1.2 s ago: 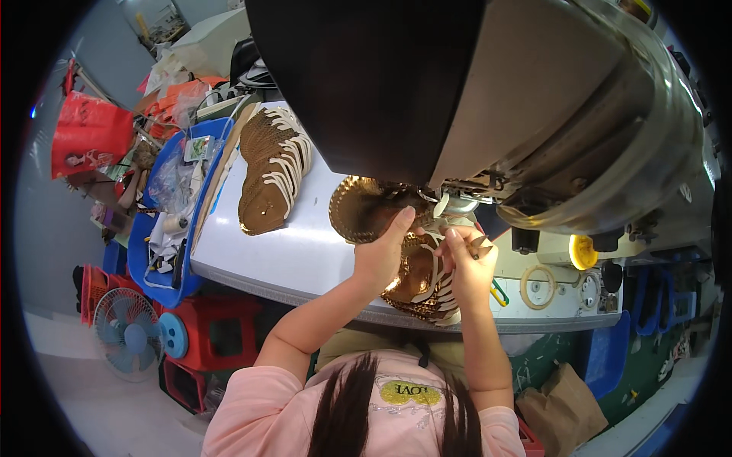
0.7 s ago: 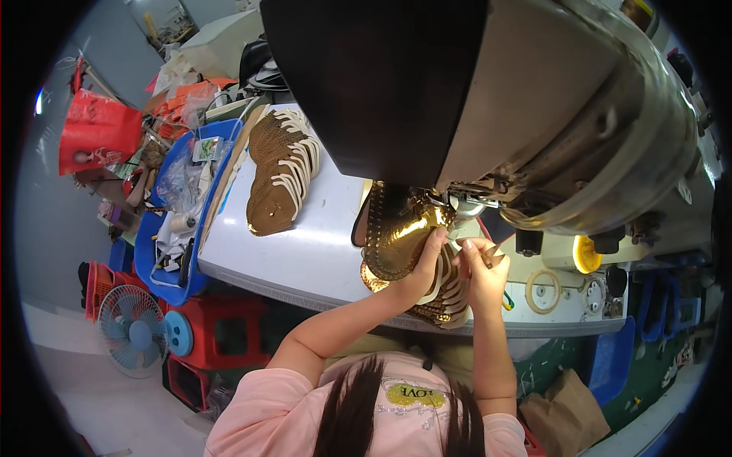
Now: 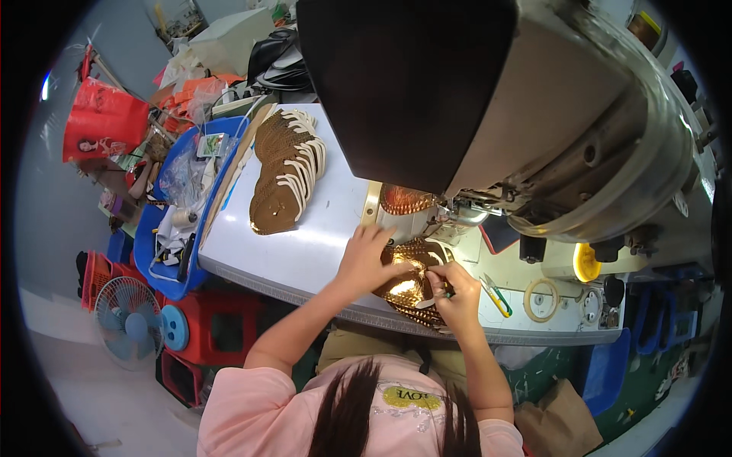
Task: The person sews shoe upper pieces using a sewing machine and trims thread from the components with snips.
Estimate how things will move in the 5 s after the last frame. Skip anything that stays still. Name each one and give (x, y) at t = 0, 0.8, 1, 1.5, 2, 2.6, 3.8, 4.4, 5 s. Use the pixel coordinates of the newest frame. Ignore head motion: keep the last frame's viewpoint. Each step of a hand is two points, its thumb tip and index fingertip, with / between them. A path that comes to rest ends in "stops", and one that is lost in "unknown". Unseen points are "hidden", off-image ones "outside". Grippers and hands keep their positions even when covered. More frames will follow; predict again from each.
gold shoe upper with white strip: (409, 272) (419, 245) (419, 246) (402, 221) (413, 211) (408, 211) (382, 203) (396, 227) (405, 197)
gold shoe upper with white strip: hidden (402, 287) (402, 287) (402, 287) (402, 287) (402, 287) (402, 287) (402, 287) (413, 269)
small metal thread snips: (444, 288) (495, 241) (494, 241) (484, 247) (463, 248) (462, 246) (474, 250) (486, 256) (457, 274)
left hand: (409, 263)/(394, 235) (414, 203)/(417, 203) (414, 199)/(417, 198) (408, 227)/(414, 213) (413, 194)/(417, 184) (411, 199)/(412, 179) (423, 214)/(424, 203) (429, 235)/(440, 242) (409, 264)/(395, 236)
right hand: (432, 275)/(436, 272) (465, 233)/(463, 247) (466, 232)/(461, 245) (454, 232)/(447, 246) (439, 231)/(429, 244) (439, 228)/(429, 238) (449, 234)/(441, 240) (465, 240)/(457, 244) (439, 265)/(436, 266)

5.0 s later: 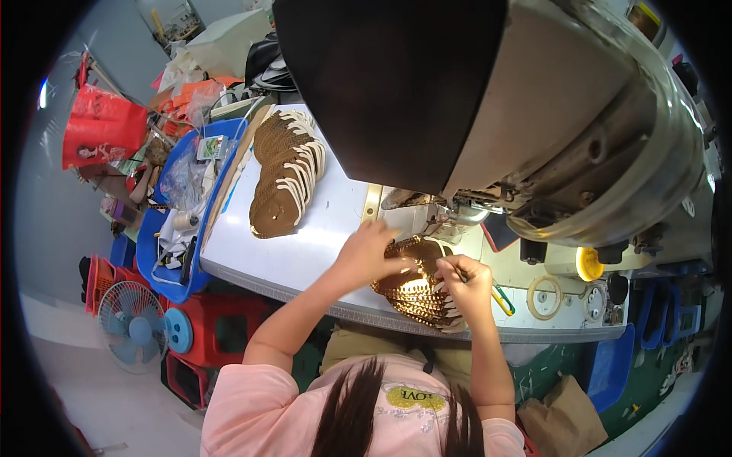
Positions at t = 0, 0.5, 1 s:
gold shoe upper with white strip: (414, 267) (422, 256) (417, 245)
small metal thread snips: (459, 272) (493, 258) (489, 250)
left hand: (410, 263)/(396, 235) (413, 226)/(409, 226) (415, 193)/(416, 194)
right hand: (441, 263)/(438, 264) (460, 252)/(467, 261) (460, 240)/(462, 260)

